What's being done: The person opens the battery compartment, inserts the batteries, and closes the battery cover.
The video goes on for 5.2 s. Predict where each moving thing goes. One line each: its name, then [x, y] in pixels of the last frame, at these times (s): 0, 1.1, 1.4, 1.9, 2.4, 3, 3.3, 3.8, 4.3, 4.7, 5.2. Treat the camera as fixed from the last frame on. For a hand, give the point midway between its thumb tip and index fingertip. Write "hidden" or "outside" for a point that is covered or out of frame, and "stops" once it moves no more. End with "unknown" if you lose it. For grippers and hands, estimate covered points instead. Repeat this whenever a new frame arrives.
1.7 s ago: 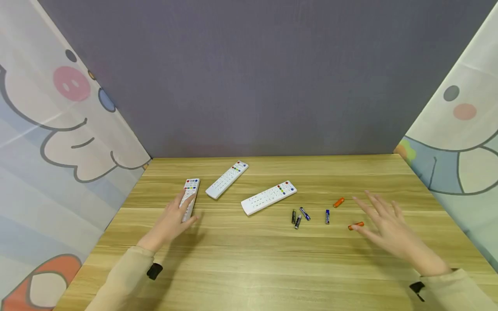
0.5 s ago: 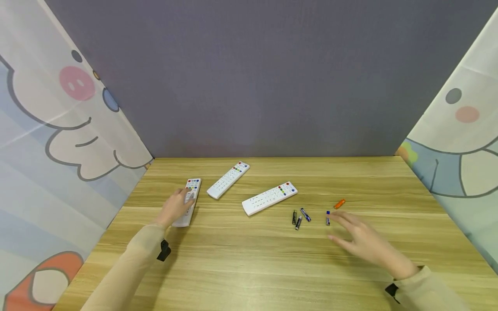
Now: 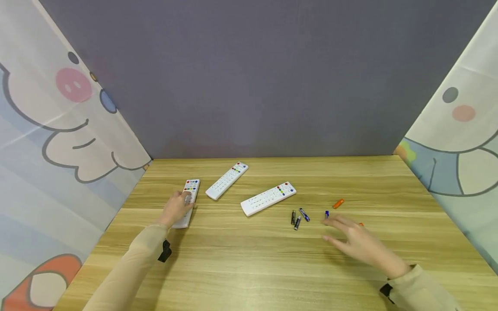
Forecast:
white remote control: [188, 203] [186, 203] [187, 200] [195, 196] [207, 194] [226, 192] [236, 193] [248, 198] [252, 203] [254, 206] [258, 211]
left hand: [187, 201] [184, 200] [183, 197] [189, 192] [202, 191] [219, 191] [229, 194] [242, 200] [248, 205] [246, 204] [239, 201]
right hand: [326, 234] [314, 235] [309, 234] [296, 234] [286, 234] [273, 234] [271, 230] [270, 228] [272, 228] [273, 230] [280, 234]

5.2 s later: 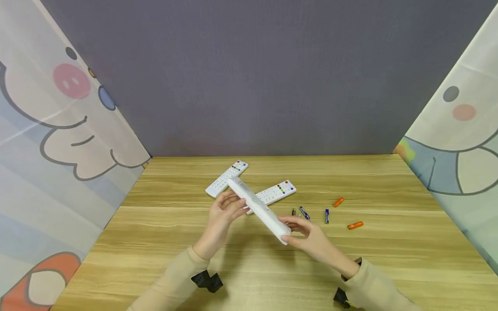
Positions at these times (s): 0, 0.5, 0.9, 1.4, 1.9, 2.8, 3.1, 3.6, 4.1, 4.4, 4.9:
white battery cover: [276, 225] [278, 223] [277, 225] [276, 224] [279, 225] [279, 227] [280, 228] [280, 230] [282, 225] [285, 222] [292, 216]
left hand: [240, 199] [238, 203] [238, 203] [238, 204] [241, 206] [244, 207] [245, 208] [246, 208] [241, 207] stops
right hand: [281, 233] [282, 240] [280, 241] [280, 240] [273, 233] [274, 235] [274, 237] [273, 238] [278, 230] [282, 228] [292, 222]

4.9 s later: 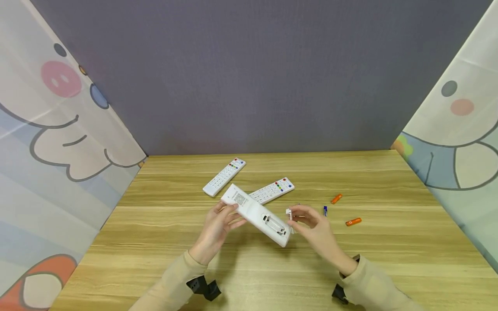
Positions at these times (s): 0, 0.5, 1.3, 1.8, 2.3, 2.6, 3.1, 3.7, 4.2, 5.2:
white remote control: [256, 214] [250, 213] [242, 215] stops
white battery cover: [290, 215] [310, 217] [329, 230] [330, 233] [332, 234] stops
left hand: [235, 206] [229, 206] [220, 207] stops
right hand: [290, 221] [309, 222] [327, 237] [329, 239] [329, 242] [329, 242] [337, 231] [351, 225] stops

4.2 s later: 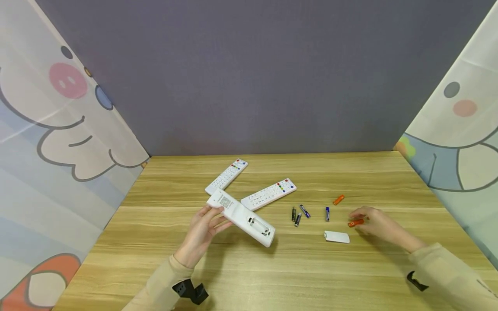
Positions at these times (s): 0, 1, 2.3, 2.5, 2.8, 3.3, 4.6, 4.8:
white remote control: [241, 218] [241, 218] [245, 218] [246, 217] [248, 217] [250, 216] [253, 217] [254, 217]
orange battery: [356, 223] [355, 223] [336, 218] [330, 219] [320, 221] [307, 224] [291, 226] [289, 226]
left hand: [219, 209] [219, 210] [223, 209] [224, 208] [225, 208] [228, 208] [232, 208] [233, 209]
right hand: [357, 228] [356, 229] [336, 223] [330, 225] [320, 226] [306, 229] [288, 232] [288, 232]

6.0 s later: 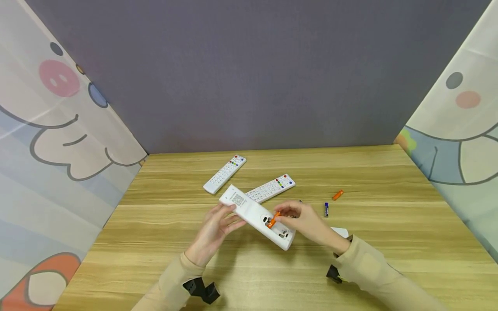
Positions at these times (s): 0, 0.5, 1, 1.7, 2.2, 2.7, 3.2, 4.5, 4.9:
orange battery: [274, 219] [276, 226] [276, 230] [273, 230] [273, 231] [271, 230] [270, 230] [265, 231] [264, 231]
right hand: [274, 219] [273, 221] [271, 229] [271, 242] [272, 242] [270, 242] [270, 244] [321, 210] [332, 202]

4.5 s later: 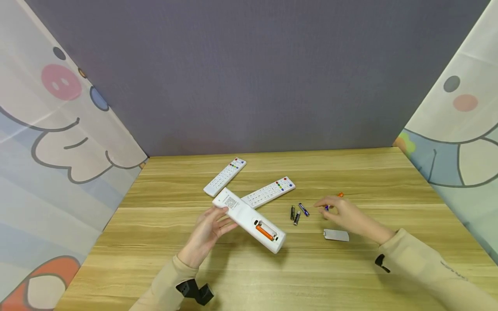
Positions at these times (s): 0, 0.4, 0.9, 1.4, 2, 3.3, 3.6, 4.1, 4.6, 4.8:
orange battery: [340, 195] [340, 195] [340, 195] [338, 198] [340, 200] [334, 201] [327, 204] [318, 209] [307, 215] [301, 220]
right hand: [321, 212] [332, 204] [341, 201] [341, 200] [341, 204] [336, 207] [331, 210] [322, 214] [312, 220] [307, 224]

